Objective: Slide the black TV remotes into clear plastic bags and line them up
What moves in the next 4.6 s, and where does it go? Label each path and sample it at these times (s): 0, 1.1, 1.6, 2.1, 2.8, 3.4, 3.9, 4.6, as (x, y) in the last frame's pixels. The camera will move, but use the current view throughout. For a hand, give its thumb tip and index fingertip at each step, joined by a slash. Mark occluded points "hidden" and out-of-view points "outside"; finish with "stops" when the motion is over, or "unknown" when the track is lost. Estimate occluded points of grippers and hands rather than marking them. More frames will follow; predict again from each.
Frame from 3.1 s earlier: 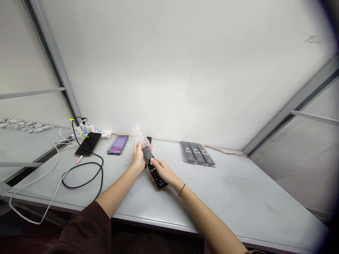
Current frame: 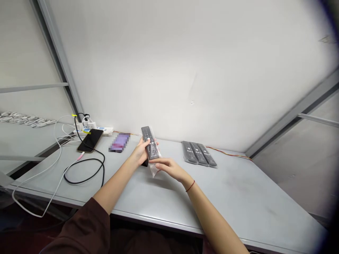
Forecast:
black TV remote: (150, 143) (159, 143) (189, 138) (202, 146) (216, 155) stops
clear plastic bag: (151, 149) (159, 142) (189, 138) (202, 146) (216, 155) stops
black TV remote: (150, 143) (150, 143) (150, 143) (150, 143) (150, 143) (150, 143) (158, 148) (148, 141)
black battery cover: (145, 163) (145, 163) (145, 163) (145, 163) (145, 163) (144, 159) (150, 168) (156, 168)
left hand: (152, 139)/(151, 135) (162, 149)/(162, 151) (171, 154)/(171, 151) (208, 167)/(210, 160) (206, 162)/(206, 155) (151, 144)/(146, 146) (158, 153)/(155, 147) (145, 139)/(149, 140)
right hand: (155, 165)/(149, 163) (161, 154)/(157, 155) (191, 144)/(189, 148) unknown

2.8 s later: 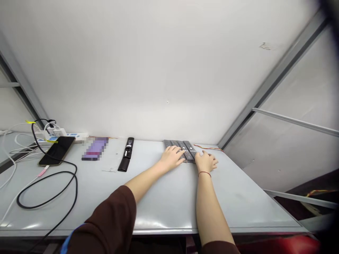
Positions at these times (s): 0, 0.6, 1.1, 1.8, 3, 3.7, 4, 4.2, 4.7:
black TV remote: (129, 148) (129, 146) (137, 151) (125, 144) (137, 152) (138, 152) (142, 149) (144, 150) (140, 150)
black battery cover: (124, 164) (122, 164) (129, 173) (133, 172) (135, 163) hidden hidden hidden hidden
left hand: (183, 159)/(184, 152) (131, 147)/(126, 149) (138, 156)/(135, 150) (123, 142)/(127, 143) (137, 150)/(138, 152) (132, 146)/(128, 144) (137, 150)/(132, 147) (140, 153)/(139, 149) (135, 148)/(138, 148)
right hand: (200, 153)/(202, 151) (119, 170)/(127, 160) (129, 179)/(132, 169) (135, 177)/(134, 168) (136, 171)/(137, 153) (148, 153)/(148, 149) (157, 148)/(156, 151) (160, 146)/(157, 152) (150, 157)/(153, 154)

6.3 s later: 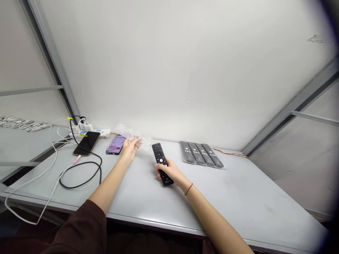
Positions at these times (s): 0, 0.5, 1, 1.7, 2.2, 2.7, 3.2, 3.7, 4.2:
black TV remote: (163, 164) (161, 165) (161, 166) (148, 153) (156, 150) (147, 152) (147, 150) (149, 146) (152, 147)
clear plastic bag: (133, 136) (134, 136) (155, 144) (147, 147) (156, 150) (149, 158) (151, 155) (151, 154) (153, 148)
left hand: (137, 139)/(133, 137) (139, 139)/(134, 136) (154, 146)/(155, 145) (143, 145)/(147, 146) (148, 147)/(155, 150) (141, 146)/(150, 147) (150, 147)/(149, 145) (152, 147)/(152, 142) (156, 148)/(155, 144)
right hand: (156, 165)/(160, 163) (155, 167)/(159, 165) (164, 153)/(157, 160) (154, 169)/(155, 152) (161, 159)/(156, 153) (153, 168)/(150, 158) (160, 164)/(155, 158) (157, 165)/(150, 163) (154, 169)/(151, 169)

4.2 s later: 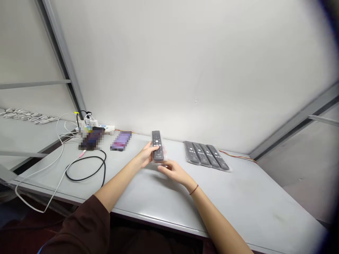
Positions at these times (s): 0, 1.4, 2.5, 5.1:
black TV remote: (157, 145) hidden (228, 159) (228, 159)
clear plastic bag: (158, 146) hidden (228, 159) (228, 159)
left hand: (161, 146)/(160, 142) (209, 168)/(213, 166) (161, 144)/(160, 148) unknown

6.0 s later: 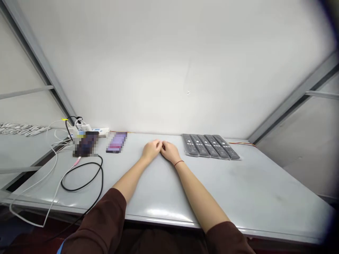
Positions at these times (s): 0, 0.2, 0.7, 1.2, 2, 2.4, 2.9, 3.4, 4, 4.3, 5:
black TV remote: (190, 145) (190, 145) (186, 142) (160, 139) (150, 147) (156, 157) (164, 152) (165, 153) (164, 148) (160, 146) (156, 139)
clear plastic bag: (190, 145) (190, 145) (186, 142) (160, 142) (143, 130) (129, 124) (130, 149) (131, 146) (125, 148) stops
left hand: (164, 142)/(163, 148) (159, 146)/(158, 151) (160, 147)/(158, 153) (157, 135)/(163, 140) (140, 124)/(146, 122) (129, 123)/(131, 122) (135, 141)/(132, 138) (143, 139)/(141, 135) (148, 135)/(151, 134) (153, 136)/(159, 138) (151, 135)/(157, 140)
right hand: (160, 146)/(160, 148) (167, 143)/(167, 144) (181, 146)/(183, 145) (159, 145)/(164, 137) (146, 157)/(148, 158) (153, 164)/(155, 160) (161, 153)/(164, 153) (161, 152)/(163, 153) (163, 143)/(162, 149) (162, 142)/(156, 148) (155, 148)/(159, 145)

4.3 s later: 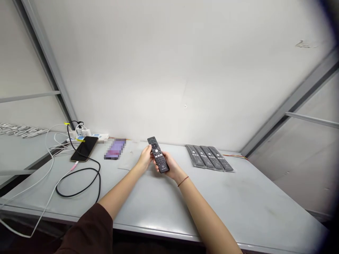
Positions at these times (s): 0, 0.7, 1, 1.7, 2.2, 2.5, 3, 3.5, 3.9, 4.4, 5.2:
black TV remote: (158, 155) (155, 147) (156, 146) (154, 143) (152, 159) (151, 159) (151, 156) (145, 152) (143, 151) (140, 149) (140, 150)
black battery cover: hidden (156, 158) (157, 158) (162, 166) (165, 165) (164, 166) (164, 166) (163, 167) (160, 165) (161, 165) (147, 172)
left hand: (152, 145)/(157, 147) (150, 144)/(155, 149) (154, 144)/(156, 150) (154, 145)/(154, 144) (152, 156)/(149, 154) (152, 173)/(151, 169) (149, 169)/(148, 169) (143, 162)/(145, 162) (141, 160)/(142, 160) (138, 158)/(140, 158) (132, 152)/(135, 148)
right hand: (160, 151)/(154, 157) (153, 156)/(157, 154) (156, 151)/(156, 156) (156, 158)/(158, 157) (162, 159)/(163, 160) (162, 158)/(164, 157) (162, 159)/(162, 158) (161, 160)/(161, 159) (160, 163)/(158, 159) (160, 163)/(158, 160) (147, 178)/(143, 170)

